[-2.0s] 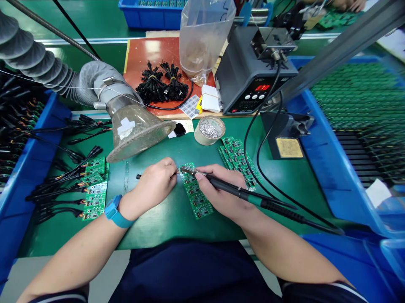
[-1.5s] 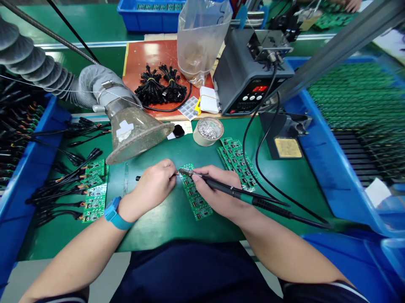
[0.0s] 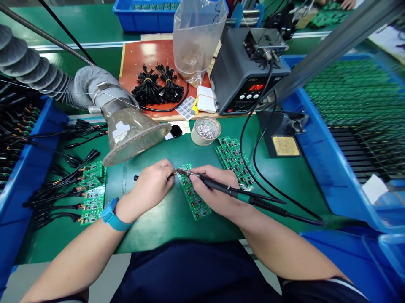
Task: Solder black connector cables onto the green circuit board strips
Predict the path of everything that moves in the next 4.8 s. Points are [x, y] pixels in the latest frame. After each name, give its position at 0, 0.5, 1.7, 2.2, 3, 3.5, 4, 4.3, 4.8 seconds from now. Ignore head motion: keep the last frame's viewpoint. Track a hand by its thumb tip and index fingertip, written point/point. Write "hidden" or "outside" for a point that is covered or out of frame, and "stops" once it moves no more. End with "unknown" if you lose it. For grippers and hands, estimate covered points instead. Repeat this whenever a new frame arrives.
black and teal soldering iron: [225, 189] [226, 189] [250, 182] [213, 180] [221, 183] [198, 180] [197, 183] stops
black split connector cable: hidden hidden hidden hidden [128, 232] [168, 205] [166, 207] [164, 209] [161, 208]
left hand: [172, 176]/[175, 180] [172, 176]/[175, 179] [166, 177]/[169, 177] [87, 142]/[88, 142] [139, 206]/[133, 190] [178, 190]/[169, 180] [177, 188]/[174, 183] [176, 191]/[173, 185] [175, 190]/[172, 186]
right hand: [193, 175]/[189, 176] [195, 174]/[191, 175] [229, 165]/[230, 140] [198, 165]/[197, 144] [196, 171]/[186, 138] [178, 178]/[172, 168] stops

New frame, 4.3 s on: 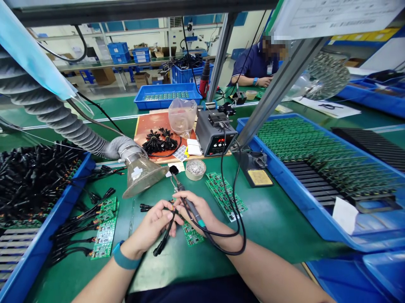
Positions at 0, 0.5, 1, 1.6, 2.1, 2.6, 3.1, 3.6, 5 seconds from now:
black split connector cable: [167, 231] [164, 232] [164, 231] [164, 230] [165, 232] [161, 234] [161, 237] [160, 236] [160, 232]
right hand: [177, 206]/[173, 198] [176, 207]/[172, 199] [176, 208]/[173, 200] [175, 209]/[174, 198] [175, 211]/[173, 201] [175, 212]/[171, 204] stops

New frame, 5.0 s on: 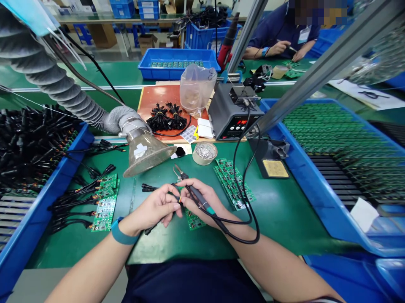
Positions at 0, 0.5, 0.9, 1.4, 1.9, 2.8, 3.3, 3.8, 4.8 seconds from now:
black and teal soldering iron: [199, 199] [197, 200] [197, 200] [194, 203] [210, 207] [226, 231] [220, 232] stops
black split connector cable: [163, 215] [161, 214] [166, 212] [165, 206] [166, 204] hidden hidden hidden hidden
left hand: [182, 203]/[177, 199] [183, 204]/[177, 201] [184, 197]/[178, 198] [180, 195]/[177, 200] [180, 199]/[175, 199] [178, 196]/[178, 198] stops
right hand: [180, 200]/[178, 187] [179, 202]/[176, 190] [181, 196]/[179, 186] [183, 198]/[178, 188] [194, 195]/[191, 183] [201, 212]/[200, 209] [197, 215]/[195, 207] stops

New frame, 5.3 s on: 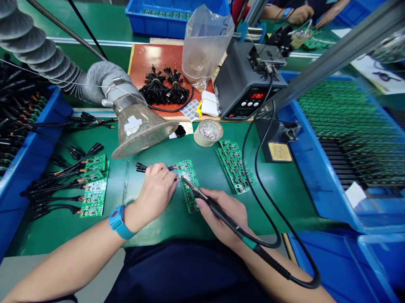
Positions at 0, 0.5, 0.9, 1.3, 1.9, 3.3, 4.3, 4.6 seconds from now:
black and teal soldering iron: [226, 220] [225, 216] [225, 215] [231, 215] [226, 213] [225, 210] [224, 212] [229, 213]
right hand: [200, 200]/[199, 192] [198, 198]/[197, 191] [197, 197]/[197, 191] [200, 196]/[200, 190] [198, 195]/[197, 190] [196, 192]/[196, 188] [196, 194]/[196, 189] [200, 194]/[198, 188]

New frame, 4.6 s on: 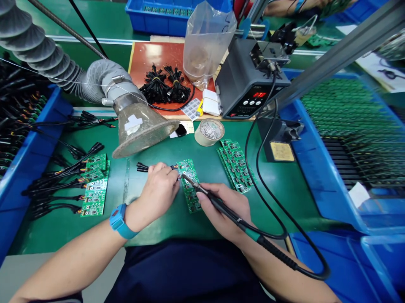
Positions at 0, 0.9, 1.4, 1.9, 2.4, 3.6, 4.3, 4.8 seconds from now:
black and teal soldering iron: [230, 214] [232, 205] [227, 199] [226, 199] [226, 199] [209, 190] [207, 191] [225, 187]
left hand: [178, 179]/[176, 184] [176, 180]/[179, 178] [178, 181]/[181, 178] [180, 181]/[180, 177] [181, 181]/[181, 176] [181, 178]/[182, 178] [182, 175]/[182, 173] [178, 176]/[186, 173]
right hand: [201, 193]/[199, 188] [204, 188]/[203, 185] [202, 185]/[199, 184] [202, 186]/[199, 184] [201, 186]/[199, 184] [194, 179]/[194, 164] [194, 179]/[195, 165] [207, 175]/[206, 161]

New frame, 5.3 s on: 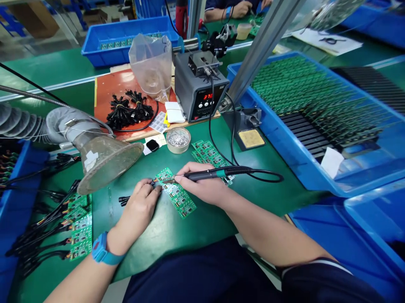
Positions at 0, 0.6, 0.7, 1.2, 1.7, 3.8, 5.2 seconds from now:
black and teal soldering iron: [206, 174] [202, 176] [202, 177] [202, 177] [207, 174] [192, 165] [179, 185]
black split connector cable: hidden hidden hidden hidden hidden outside [152, 220]
left hand: [156, 194]/[163, 189] [157, 194]/[164, 189] [157, 194]/[164, 189] [158, 194]/[163, 189] [157, 194]/[163, 189] outside [161, 197]/[161, 203]
right hand: [176, 176]/[177, 179] [174, 180]/[175, 183] [174, 181]/[175, 183] [175, 181]/[176, 184] [180, 172]/[180, 175] [173, 166]/[168, 155] [160, 188]/[155, 178]

